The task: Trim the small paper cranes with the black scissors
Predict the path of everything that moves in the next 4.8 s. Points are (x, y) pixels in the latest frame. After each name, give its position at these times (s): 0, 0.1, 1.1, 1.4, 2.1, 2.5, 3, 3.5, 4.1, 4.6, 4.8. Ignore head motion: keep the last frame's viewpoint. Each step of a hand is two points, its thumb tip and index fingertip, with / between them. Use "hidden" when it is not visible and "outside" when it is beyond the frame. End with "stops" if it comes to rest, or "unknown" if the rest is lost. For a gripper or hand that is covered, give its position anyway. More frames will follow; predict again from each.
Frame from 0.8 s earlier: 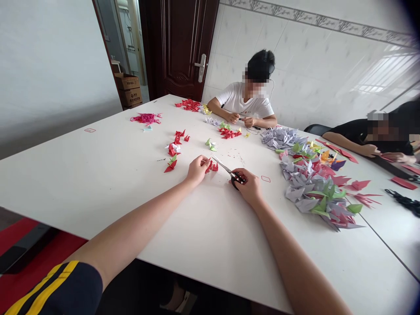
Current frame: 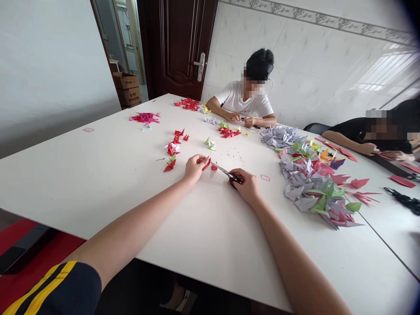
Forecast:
small red paper crane: (207, 164) (207, 164) (207, 164) (207, 164) (208, 165) (208, 166) (212, 168) (217, 175) (210, 166) stops
left hand: (209, 160)/(207, 162) (210, 159)/(208, 162) (210, 159)/(206, 160) (210, 160)/(208, 161) (211, 161)/(209, 162) (212, 161)/(209, 162) (214, 164)/(213, 165) (222, 172)/(220, 170) (212, 164)/(210, 164) (210, 161)/(207, 162) (207, 162)/(206, 162)

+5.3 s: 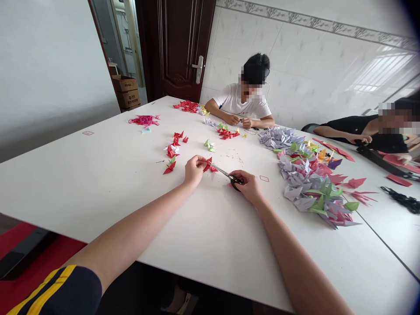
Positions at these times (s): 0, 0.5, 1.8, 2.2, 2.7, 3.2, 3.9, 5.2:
right hand: (234, 184)/(230, 176) (233, 184)/(227, 176) (225, 184)/(226, 177) (223, 184)/(226, 178) (222, 184)/(226, 179) (222, 185)/(226, 179) (221, 185)/(226, 180) (228, 185)/(231, 179)

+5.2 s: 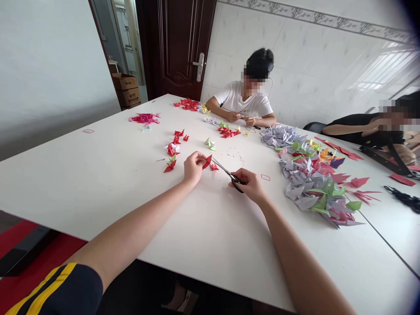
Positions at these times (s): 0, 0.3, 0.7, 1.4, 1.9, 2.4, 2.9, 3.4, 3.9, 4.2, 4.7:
black-handled scissors: (230, 175) (230, 176) (230, 174) (230, 175) (230, 175) (229, 175) (230, 174) (237, 168) (237, 168) (242, 167) (235, 169)
right hand: (229, 184)/(232, 177) (232, 185)/(230, 178) (233, 182)/(231, 176) (234, 183)/(230, 177) (234, 183)/(231, 177) (234, 183)/(230, 177) (235, 181)/(230, 175) (237, 174)/(239, 171) (240, 175)/(238, 170) (242, 174)/(246, 177) (231, 175)/(241, 172)

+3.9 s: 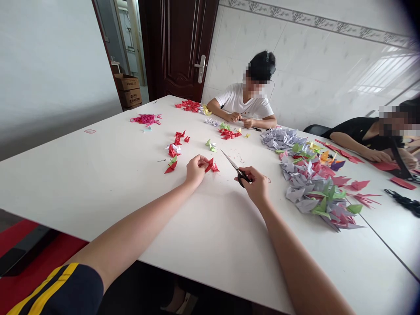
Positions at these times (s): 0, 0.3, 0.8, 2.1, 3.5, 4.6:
black-handled scissors: (238, 170) (242, 169) (236, 170) (230, 173) (227, 176) (226, 177)
left hand: (207, 165)/(208, 164) (207, 165)/(208, 164) (207, 165)/(208, 163) (212, 162)/(209, 163) (214, 164)/(210, 165) (217, 167)/(212, 168)
right hand: (240, 177)/(239, 172) (243, 176)/(247, 179) (232, 177)/(242, 174) (231, 181)/(234, 177) (227, 185)/(229, 179) (226, 185)/(229, 179)

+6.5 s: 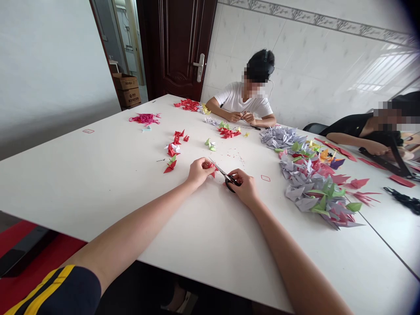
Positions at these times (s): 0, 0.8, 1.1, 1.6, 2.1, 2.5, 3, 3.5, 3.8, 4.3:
small red paper crane: (209, 167) (211, 169) (213, 171) (213, 171) (214, 171) (216, 176) stops
left hand: (216, 168)/(211, 168) (216, 169)/(210, 168) (218, 172)/(214, 171) (218, 173)/(215, 172) (219, 176)/(216, 174) (222, 179)/(218, 177) stops

